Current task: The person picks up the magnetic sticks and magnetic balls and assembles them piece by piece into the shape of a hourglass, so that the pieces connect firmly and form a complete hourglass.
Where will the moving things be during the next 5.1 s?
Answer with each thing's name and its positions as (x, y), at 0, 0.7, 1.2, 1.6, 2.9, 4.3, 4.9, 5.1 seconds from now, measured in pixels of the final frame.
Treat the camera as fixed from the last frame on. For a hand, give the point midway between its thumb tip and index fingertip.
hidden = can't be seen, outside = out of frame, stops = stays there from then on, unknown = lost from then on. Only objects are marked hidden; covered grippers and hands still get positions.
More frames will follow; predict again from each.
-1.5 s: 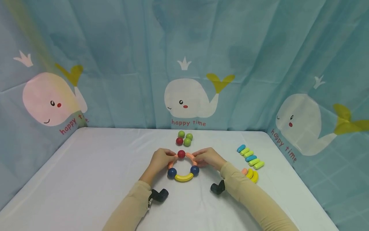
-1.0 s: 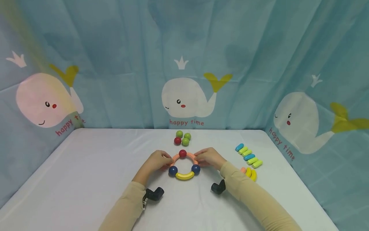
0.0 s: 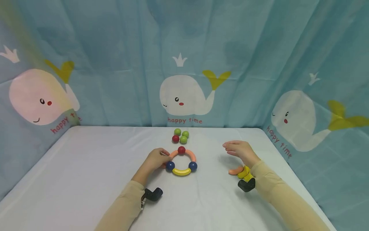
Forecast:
lime green magnetic stick: (255, 162) (255, 162) (255, 162) (254, 162) (231, 154) (191, 158) stops
right hand: (221, 146) (249, 152) (255, 160) (256, 162) (231, 155) (187, 158) (192, 151) (192, 157)

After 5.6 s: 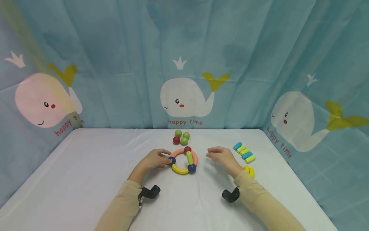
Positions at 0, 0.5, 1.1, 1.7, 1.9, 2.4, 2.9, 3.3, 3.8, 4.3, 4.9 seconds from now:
lime green magnetic stick: (250, 158) (250, 158) (250, 158) (249, 159) (248, 159) (249, 157) (217, 145) (198, 144) (189, 145) (188, 147) (191, 150)
right hand: (205, 153) (240, 150) (255, 155) (253, 156) (252, 157) (250, 154) (216, 143) (195, 142) (185, 144) (185, 147) (189, 153)

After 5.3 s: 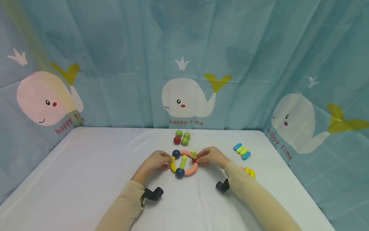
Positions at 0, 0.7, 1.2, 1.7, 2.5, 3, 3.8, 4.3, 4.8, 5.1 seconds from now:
blue magnetic stick: (246, 155) (246, 155) (246, 156) (246, 156) (245, 157) (245, 157) (215, 146) (194, 144) (188, 146) (188, 147)
right hand: (193, 160) (206, 158) (229, 147) (248, 152) (248, 154) (247, 155) (214, 144) (191, 144) (185, 146) (187, 146)

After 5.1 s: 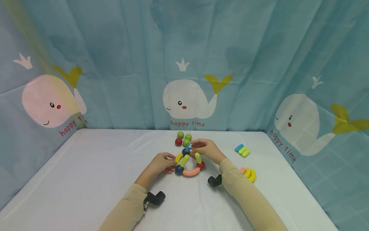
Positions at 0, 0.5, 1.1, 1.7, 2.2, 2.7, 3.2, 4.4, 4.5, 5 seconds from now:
lime green magnetic stick: (198, 158) (198, 158) (194, 157) (192, 156) stops
left hand: (172, 160) (179, 166) (177, 162) (177, 161) (176, 160) (179, 157) (177, 156) (176, 142) stops
right hand: (188, 148) (192, 156) (188, 154) (187, 154) (185, 156) (185, 156) (186, 157) (192, 163) stops

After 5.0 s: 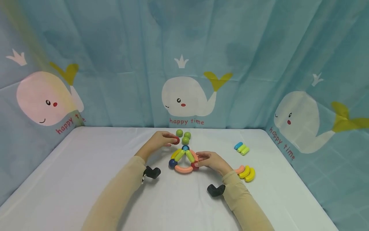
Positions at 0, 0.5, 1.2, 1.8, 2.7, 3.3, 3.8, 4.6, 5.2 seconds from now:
red magnetic ball: (176, 141) (186, 142) (186, 147) stops
left hand: (173, 140) (183, 143) (184, 147) (174, 149) (167, 161) stops
right hand: (192, 161) (192, 160) (192, 160) (192, 161) (217, 140) (250, 146) (248, 150) (245, 151) (244, 151)

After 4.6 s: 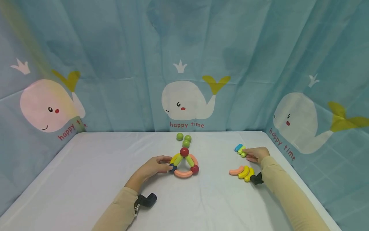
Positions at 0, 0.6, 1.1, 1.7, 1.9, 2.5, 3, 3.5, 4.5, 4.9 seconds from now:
lime green magnetic stick: (178, 160) (178, 160) (178, 160) (178, 160) (178, 160) (178, 160) (178, 160) (180, 165) (186, 166) (187, 168)
lime green magnetic stick: (244, 154) (243, 155) (226, 146) (202, 143) (197, 143) (190, 143) (189, 144) (190, 145) (186, 143) (183, 145)
right hand: (246, 153) (245, 153) (224, 147) (200, 142) (194, 142) (188, 143) (188, 146) (194, 169) (192, 159) (200, 149)

